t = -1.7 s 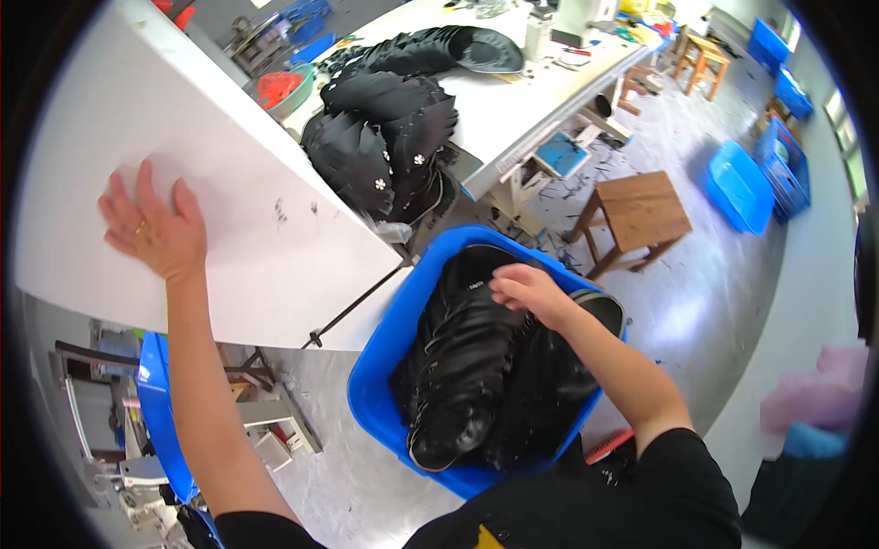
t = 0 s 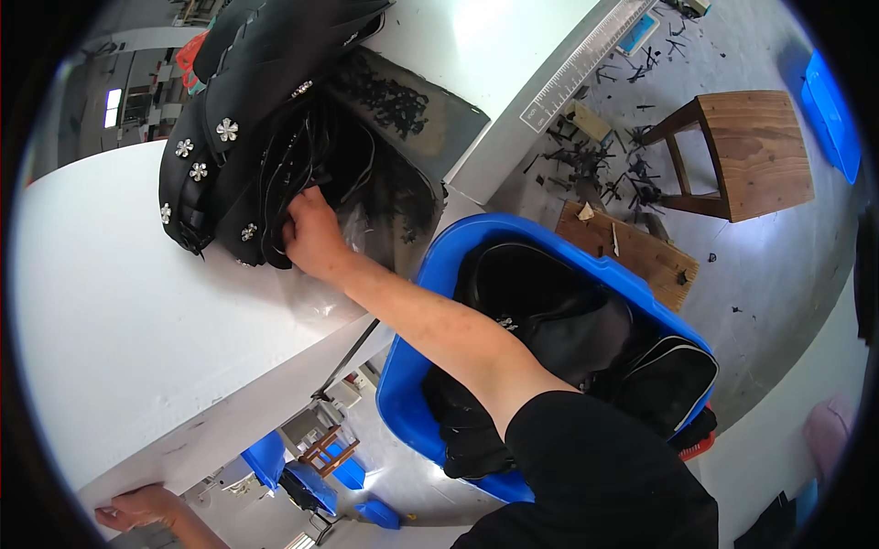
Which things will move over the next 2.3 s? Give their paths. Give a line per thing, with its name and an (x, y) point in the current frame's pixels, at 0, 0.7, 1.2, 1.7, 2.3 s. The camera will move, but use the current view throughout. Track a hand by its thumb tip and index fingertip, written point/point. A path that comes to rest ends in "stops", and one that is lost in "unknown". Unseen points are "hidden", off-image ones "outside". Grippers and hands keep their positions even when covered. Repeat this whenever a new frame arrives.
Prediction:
black marker pen: hidden hidden hidden (472, 538) outside
right hand: (293, 224)/(275, 200) (397, 252)/(402, 222) (415, 230)/(436, 216) (476, 546)/(474, 536) outside

